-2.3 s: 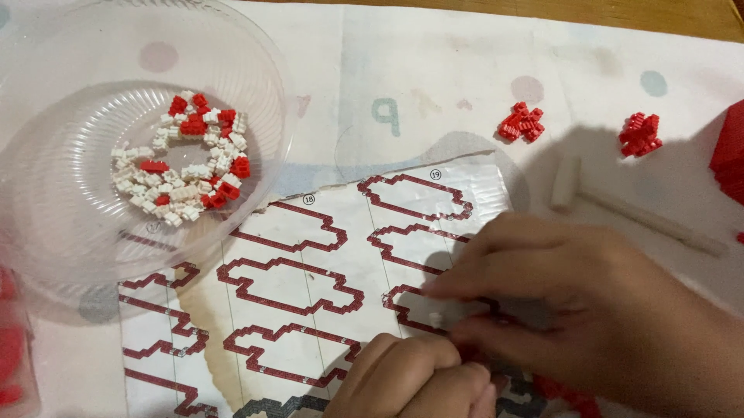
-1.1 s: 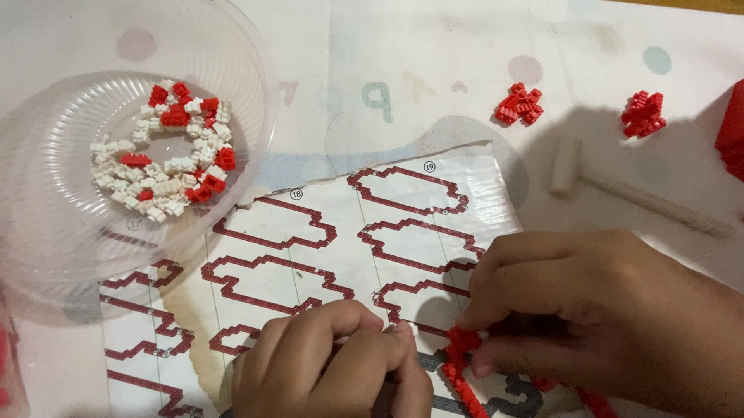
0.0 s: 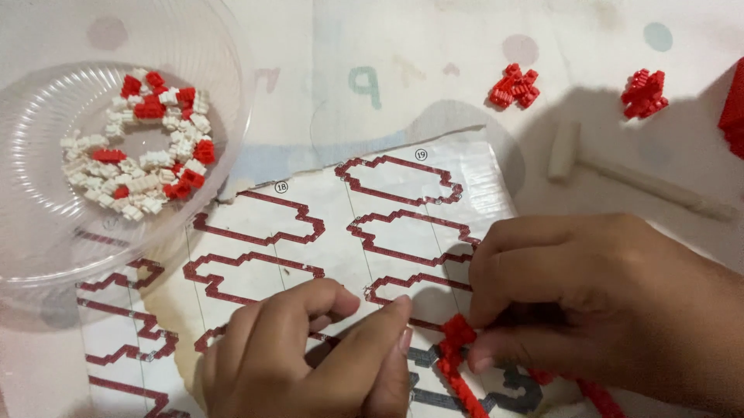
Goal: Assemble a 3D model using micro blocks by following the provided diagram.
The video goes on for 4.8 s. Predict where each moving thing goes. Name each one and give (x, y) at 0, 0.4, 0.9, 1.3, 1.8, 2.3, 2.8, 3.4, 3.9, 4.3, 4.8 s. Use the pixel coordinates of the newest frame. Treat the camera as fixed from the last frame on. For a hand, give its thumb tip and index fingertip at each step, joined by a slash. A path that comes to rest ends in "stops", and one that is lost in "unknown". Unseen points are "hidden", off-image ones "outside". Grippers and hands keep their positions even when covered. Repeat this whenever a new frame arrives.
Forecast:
red micro-block ring assembly: (511, 362) (502, 362) (484, 342) (480, 341) (477, 341) (480, 342) (479, 340) (477, 342) (475, 343) (477, 344) (477, 350)
left hand: (400, 325)/(409, 316) (400, 329)/(400, 322) (445, 356)/(450, 343) (446, 354)/(455, 340) (448, 364)/(454, 344) (444, 360)/(452, 340) (440, 344)/(453, 335) (437, 362)/(443, 340) (440, 359)/(447, 340) (441, 364)/(443, 344) (452, 355)/(447, 336)
right hand: (467, 360)/(490, 340) (485, 372)/(485, 336) (490, 355)/(468, 334) (490, 355)/(474, 340) (490, 356)/(475, 344) (492, 357)/(472, 342) (489, 355)/(484, 350) (491, 355)/(469, 342) (491, 356)/(473, 344) (490, 362)/(471, 351) (490, 361)/(469, 357)

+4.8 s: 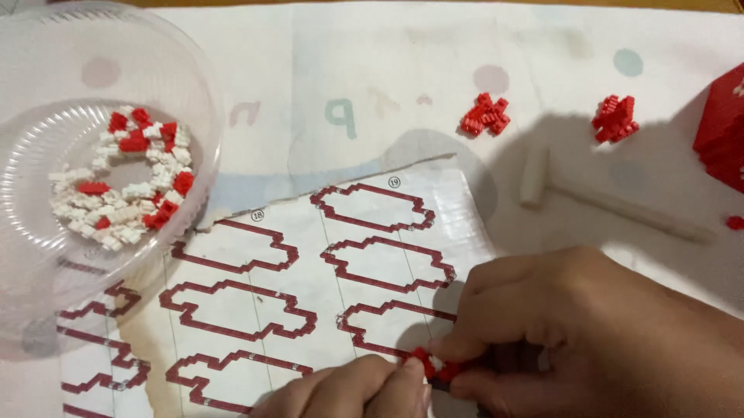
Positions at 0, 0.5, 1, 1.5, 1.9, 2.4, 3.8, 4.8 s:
red micro-block ring assembly: (442, 369) (443, 365) (449, 366) (446, 391) (453, 405) (454, 416) (453, 336) (515, 363)
left hand: (415, 375)/(413, 355) (411, 366)/(393, 359) (418, 375)/(412, 357) (399, 406)/(416, 370) outside/(426, 376) outside/(420, 394) (435, 378)/(399, 309) (459, 403)/(409, 302)
right hand: (454, 381)/(434, 376) (450, 386)/(436, 377) (453, 380)/(444, 370) outside/(458, 388) outside outside (432, 321)/(407, 276) (462, 283)/(457, 264)

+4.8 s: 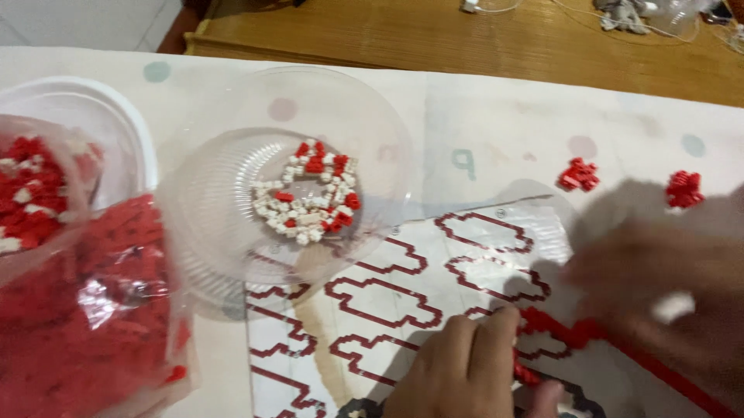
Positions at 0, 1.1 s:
red micro-block ring assembly: (604, 360) (647, 395)
left hand: (552, 394)/(512, 310) (560, 399)/(532, 335)
right hand: (570, 294)/(567, 279) (690, 174)/(672, 167)

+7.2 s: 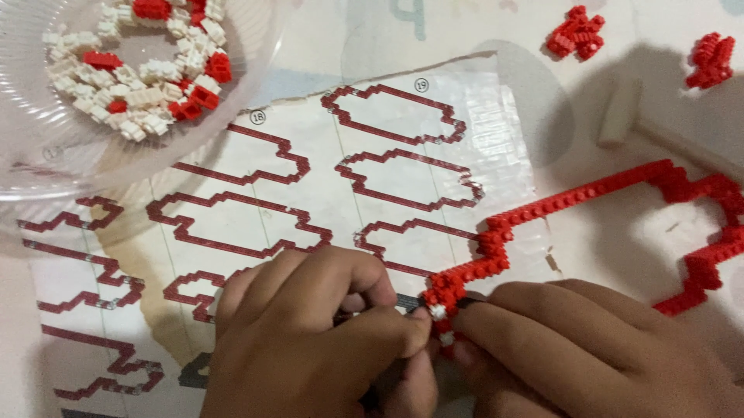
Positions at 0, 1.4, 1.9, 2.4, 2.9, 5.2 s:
red micro-block ring assembly: (587, 255) (592, 236) (618, 271) (623, 284) (618, 278) (601, 241)
left hand: (410, 335)/(414, 352) (464, 319)/(464, 322) (466, 344)/(466, 348) (465, 357)/(470, 352) (492, 364)/(471, 353) (452, 344)/(438, 346)

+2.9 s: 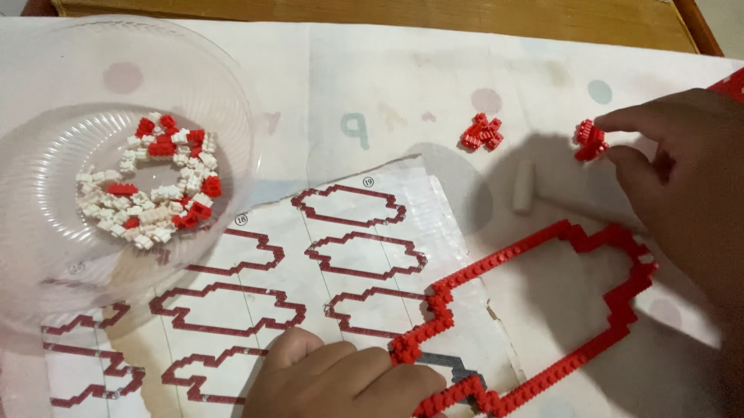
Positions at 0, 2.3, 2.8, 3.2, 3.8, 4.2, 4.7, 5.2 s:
red micro-block ring assembly: (529, 316) (514, 287) (513, 284) (515, 284) (515, 286) (517, 285) (523, 286) (515, 302)
left hand: (442, 400)/(429, 393) (413, 387)/(402, 390) (420, 382)/(408, 383) (432, 384)/(417, 382) (427, 389)/(414, 385) (411, 400)/(399, 410) (412, 382)/(390, 411) (458, 391)/(431, 362)

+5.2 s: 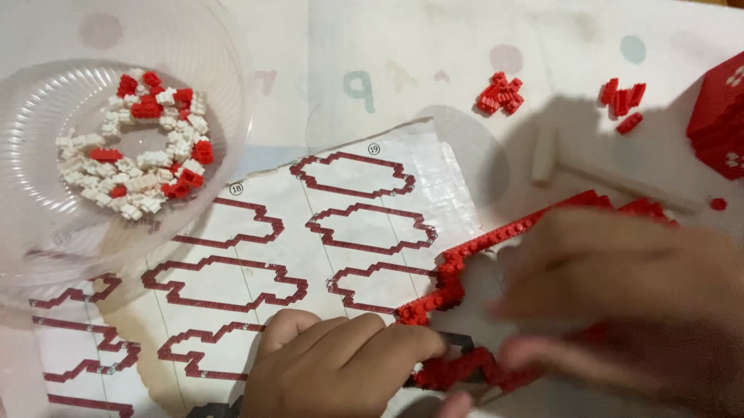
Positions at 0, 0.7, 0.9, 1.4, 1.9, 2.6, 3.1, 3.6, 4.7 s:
red micro-block ring assembly: (529, 284) (547, 311) (558, 310) (555, 300) (537, 289) (552, 281) (539, 291) (544, 285) (541, 273)
tiny square red block: (717, 204) (717, 204) (717, 204) (631, 304) (496, 309) (496, 309) (496, 309) hidden hidden
left hand: (464, 377)/(436, 346) (458, 402)/(460, 370) (465, 397)/(458, 376) (453, 396)/(463, 375) (441, 370)/(451, 378) (452, 356)/(439, 375) (465, 364)/(466, 346) (440, 356)/(441, 369) (412, 372)/(404, 399)
right hand: (504, 370)/(497, 317) outside outside (634, 303)/(629, 286) (519, 333)/(491, 295) (494, 377)/(515, 368) (523, 322)/(506, 285) (499, 367)/(491, 358) (485, 371)/(481, 359)

